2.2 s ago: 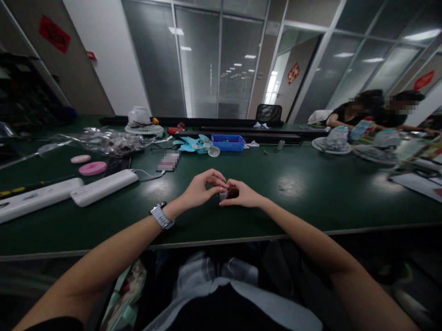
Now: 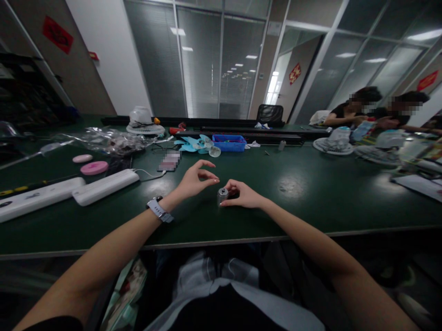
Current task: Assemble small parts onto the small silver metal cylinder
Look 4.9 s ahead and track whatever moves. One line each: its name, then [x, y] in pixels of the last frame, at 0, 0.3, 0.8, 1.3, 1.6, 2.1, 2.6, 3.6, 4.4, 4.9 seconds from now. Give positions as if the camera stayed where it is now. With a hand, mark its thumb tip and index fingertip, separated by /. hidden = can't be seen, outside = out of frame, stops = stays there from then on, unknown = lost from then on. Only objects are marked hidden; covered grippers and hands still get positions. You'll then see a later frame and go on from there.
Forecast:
left hand: [218, 182]/[214, 168] [224, 190]/[223, 175] [225, 188]/[223, 175] [226, 191]/[226, 177] [226, 193]/[226, 178] [210, 188]/[207, 176] [207, 192]/[206, 176] [225, 191]/[229, 179] [224, 186]/[223, 175] [208, 194]/[210, 182]

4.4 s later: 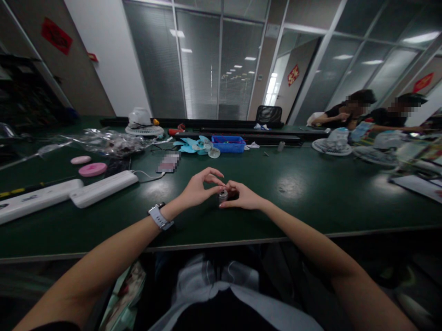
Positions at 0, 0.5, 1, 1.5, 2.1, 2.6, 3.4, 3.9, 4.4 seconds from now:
left hand: [224, 188]/[222, 176] [208, 195]/[209, 184] [225, 191]/[224, 181] [225, 192]/[225, 183] [223, 209]/[225, 182] [225, 208]/[223, 197] [225, 207]/[218, 197] stops
right hand: [223, 208]/[226, 195] [223, 209]/[225, 195] [223, 209]/[225, 195] [224, 209]/[225, 195] [225, 204]/[216, 190] [225, 195]/[224, 186] [230, 198]/[228, 185] [227, 188]/[231, 182] [221, 191]/[226, 188]

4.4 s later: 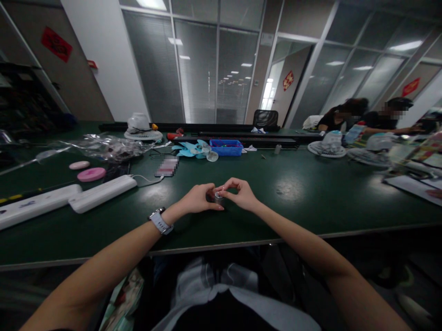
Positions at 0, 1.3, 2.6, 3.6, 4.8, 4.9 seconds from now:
right hand: [219, 194]/[224, 191] [229, 192]/[233, 189] [224, 193]/[227, 193] [223, 194]/[225, 193] [225, 189]/[228, 181] [227, 187]/[231, 180]

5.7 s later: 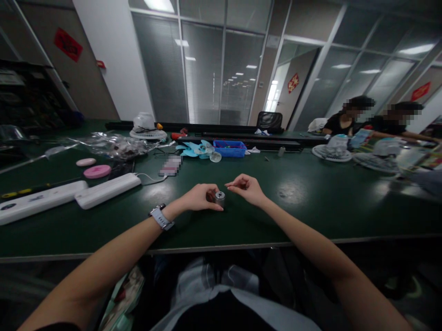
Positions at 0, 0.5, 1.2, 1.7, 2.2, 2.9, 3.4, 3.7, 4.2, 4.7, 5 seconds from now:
right hand: [229, 190]/[233, 185] [220, 195]/[222, 191] [229, 189]/[241, 187] [237, 207]/[247, 197] [232, 188]/[247, 188] [220, 197]/[234, 194] [225, 190]/[238, 189] [236, 204]/[246, 197] [237, 205]/[246, 197] [223, 194]/[236, 196] [223, 194]/[232, 192]

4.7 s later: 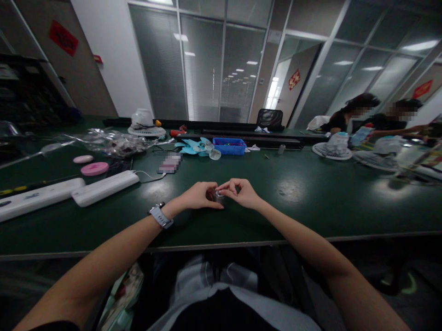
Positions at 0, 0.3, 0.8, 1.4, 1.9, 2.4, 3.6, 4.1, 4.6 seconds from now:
right hand: [222, 193]/[236, 194] [222, 192]/[232, 191] [221, 195]/[226, 190] [237, 207]/[244, 196] [231, 198]/[239, 190] [221, 194]/[226, 186] [239, 205]/[241, 199] [235, 201]/[241, 195] [222, 194]/[229, 192]

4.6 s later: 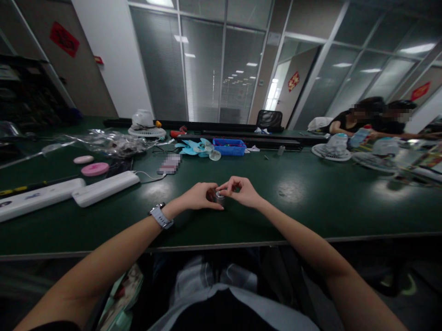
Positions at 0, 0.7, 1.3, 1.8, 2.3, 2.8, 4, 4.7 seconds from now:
right hand: [221, 195]/[229, 193] [221, 193]/[225, 184] [240, 208]/[243, 200] [229, 191]/[238, 189] [221, 194]/[232, 194] [220, 196]/[229, 191] [233, 196]/[243, 192] [220, 195]/[232, 194]

